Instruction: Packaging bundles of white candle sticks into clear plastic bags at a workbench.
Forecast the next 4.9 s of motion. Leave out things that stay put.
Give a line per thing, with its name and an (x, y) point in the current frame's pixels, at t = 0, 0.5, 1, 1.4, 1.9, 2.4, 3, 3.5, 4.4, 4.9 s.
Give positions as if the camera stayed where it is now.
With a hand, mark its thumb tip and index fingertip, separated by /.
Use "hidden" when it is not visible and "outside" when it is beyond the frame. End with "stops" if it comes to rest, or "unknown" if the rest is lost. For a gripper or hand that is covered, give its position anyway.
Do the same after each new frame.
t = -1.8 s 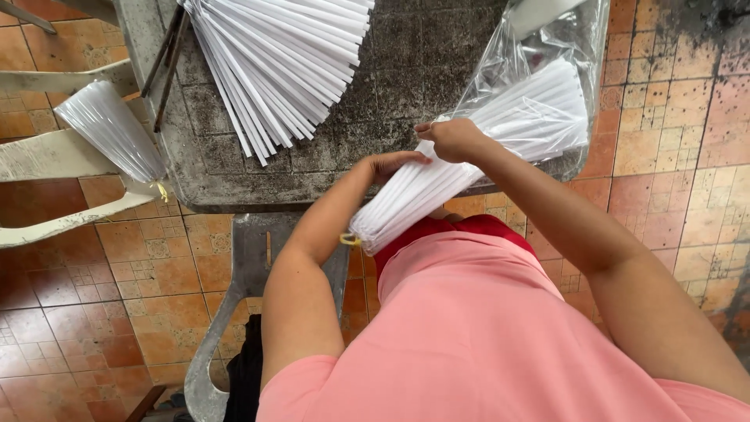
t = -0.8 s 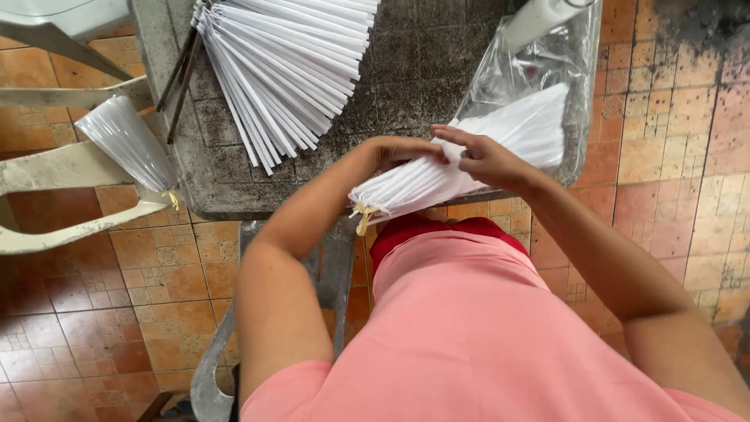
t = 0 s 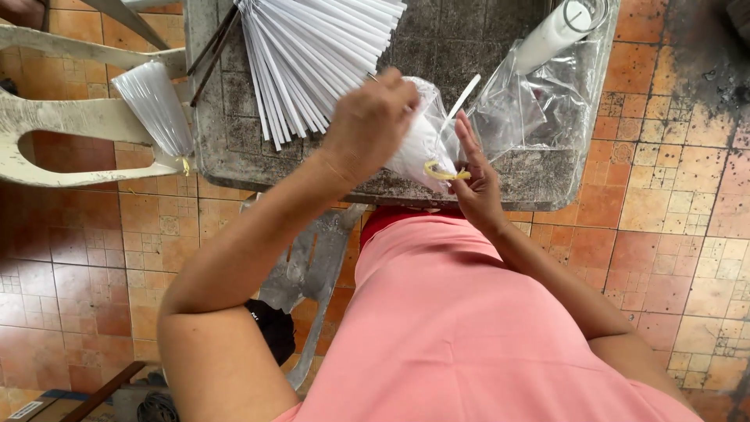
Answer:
white candle bundle with yellow tie: (420, 147) (411, 143) (409, 127) (441, 153) (430, 159) (393, 160) (418, 148) (400, 147) (393, 114) (421, 132)
clear plastic bag: (422, 135) (411, 137) (403, 119) (399, 126) (410, 122) (408, 114) (401, 138) (403, 133) (387, 109) (421, 132)
left hand: (409, 109)/(411, 109) (404, 102)/(418, 100) (413, 113)/(381, 145) (340, 119)/(311, 203) (278, 126)/(240, 204) (252, 153)/(252, 189) (435, 88)/(388, 120) (437, 70)/(399, 90) (342, 146)/(326, 96) (418, 87)/(413, 103)
right hand: (454, 179)/(460, 122) (432, 170)/(443, 117) (434, 155)/(436, 122) (435, 139)/(452, 139) (452, 111)/(441, 99) (449, 106)/(434, 108) (438, 110)/(419, 92) (436, 116)/(421, 92) (436, 95)/(438, 42) (435, 113)/(445, 68)

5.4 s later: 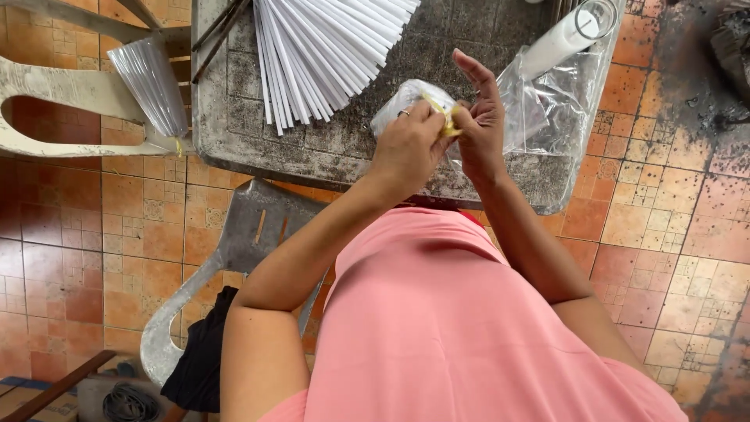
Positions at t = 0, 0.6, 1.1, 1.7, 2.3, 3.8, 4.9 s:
white candle bundle with yellow tie: (410, 111) (441, 115) (439, 128) (397, 124) (401, 123) (267, 174) (251, 117)
clear plastic bag: (410, 108) (440, 109) (439, 128) (397, 124) (401, 123) (267, 174) (251, 117)
left hand: (449, 140)/(438, 134) (432, 117)/(425, 134) (376, 135)/(382, 84) (397, 173)/(356, 93) (414, 164)/(375, 78) (196, 164)/(195, 170) (174, 96)/(173, 90)
right hand: (455, 115)/(461, 63) (478, 119)/(475, 84) (509, 104)/(519, 69) (399, 144)/(406, 98) (417, 158)/(406, 77) (272, 131)/(256, 115) (312, 146)/(300, 121)

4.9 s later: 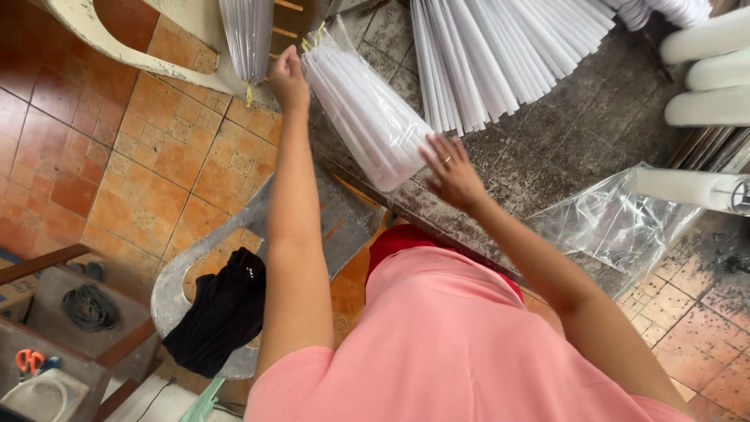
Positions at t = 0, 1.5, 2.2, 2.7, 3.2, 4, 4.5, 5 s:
white candle in glass jar: (691, 188) (691, 188) (703, 186) (697, 128) (654, 97) (654, 97) (654, 97) (694, 89)
stack of clear plastic bags: (609, 229) (609, 229) (605, 196) (560, 236) (581, 207) (606, 194) (661, 210) (661, 210)
clear plastic bag: hidden hidden hidden hidden hidden (516, 205) (532, 270) (494, 236)
left hand: (297, 60)/(295, 51) (517, 172)/(531, 173) (559, 157)/(547, 163) (493, 202)/(488, 210) (505, 190)/(497, 188) (514, 186)/(508, 185) (578, 250)/(569, 211) (537, 230)/(545, 198)
right hand: (422, 176)/(419, 146) (543, 231)/(569, 218) (659, 203)/(719, 209) (662, 133)/(701, 125) (624, 119)/(681, 118) (557, 213)/(572, 191) (642, 146)/(716, 143) (734, 89)/outside

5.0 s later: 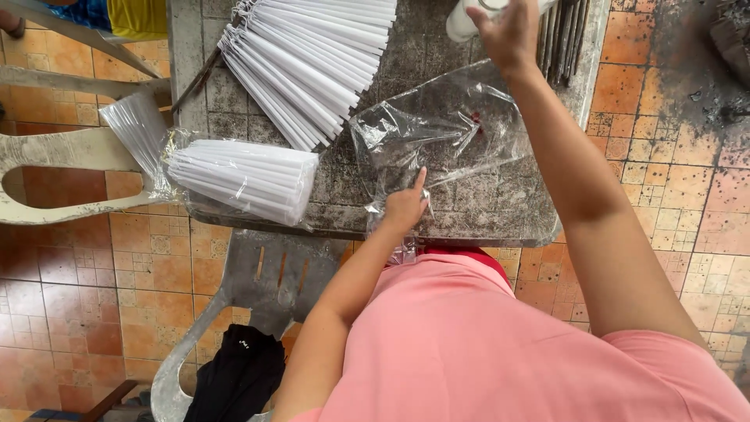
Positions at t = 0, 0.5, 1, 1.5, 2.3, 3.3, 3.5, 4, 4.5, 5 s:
white candle in glass jar: (471, 18) (526, 46) (534, 40) stops
clear plastic bag: (396, 223) (397, 210) (404, 187) (405, 214) (436, 201) (427, 219) (411, 239) (481, 184) (473, 216) (440, 198)
left hand: (430, 199)/(423, 168) (400, 165)/(402, 151) (389, 164)/(384, 163) (423, 161)/(417, 182) (411, 197)/(394, 198) (417, 192)/(443, 182) (426, 191)/(453, 182) (396, 190)/(422, 167) (429, 200)/(434, 195) (426, 215)/(423, 210)
right hand: (469, 9)/outside (518, 43)/(560, 8) (408, 183)/(404, 127) (409, 176)/(408, 177) (452, 148)/(471, 147) (402, 280)/(370, 271) (469, 216)/(465, 188) (554, 159)/(542, 164) (514, 174)/(525, 159) (443, 160)/(443, 156)

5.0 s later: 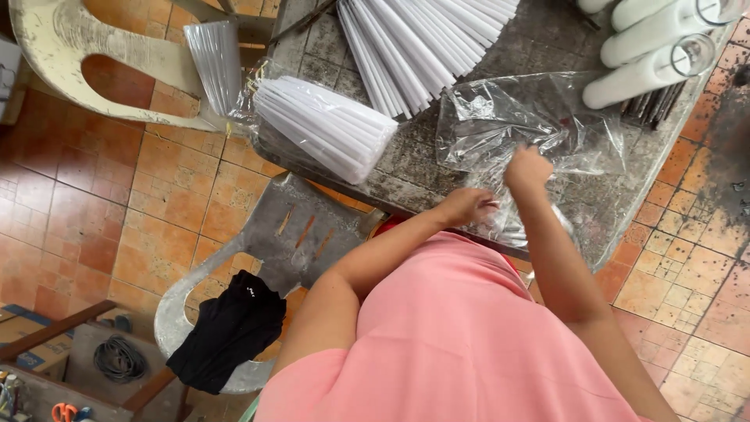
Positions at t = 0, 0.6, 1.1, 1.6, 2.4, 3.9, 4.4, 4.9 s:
clear plastic bag: (510, 199) (475, 161) (472, 176) (480, 177) (498, 190) (516, 197) (476, 162) (461, 168)
thin metal rod: hidden hidden hidden outside (529, 66) (534, 82) stops
left hand: (495, 210)/(491, 206) (454, 183)/(452, 182) (442, 99)/(445, 103) outside (495, 144)/(498, 147) (526, 178)/(524, 148) (415, 114)/(420, 101) outside/(278, 6)
right hand: (516, 166)/(517, 163) (495, 164)/(491, 137) (512, 175)/(504, 159) (499, 202)/(501, 202) (566, 208)/(561, 183) (537, 164)/(558, 153) (519, 169)/(498, 168) (494, 161)/(492, 164)

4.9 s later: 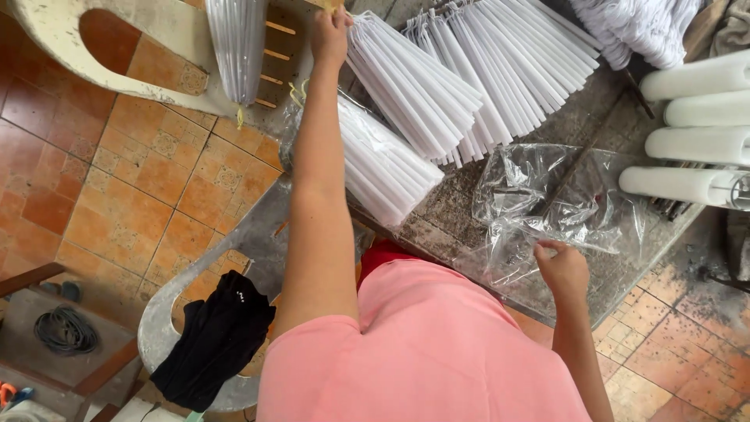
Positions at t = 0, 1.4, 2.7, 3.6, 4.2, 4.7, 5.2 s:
clear plastic bag: (510, 252) outside (551, 219) (614, 312) (670, 358) outside (588, 300)
white candle bundle with yellow tie: (412, 88) (508, 244) (471, 302) (600, 297) (637, 321) (684, 364) (563, 280)
left hand: (344, 12)/(344, 24) (494, 247)/(557, 241) (511, 303)/(499, 305) (542, 282)/(547, 254) (597, 321)/(622, 293) (679, 414)/(745, 399) (504, 280)/(515, 252)
right hand: (542, 251)/(536, 249) (549, 410)/(644, 400) (539, 266)/(514, 258) (618, 303)/(620, 280) (724, 361)/(722, 335) outside (598, 316)/(608, 299)

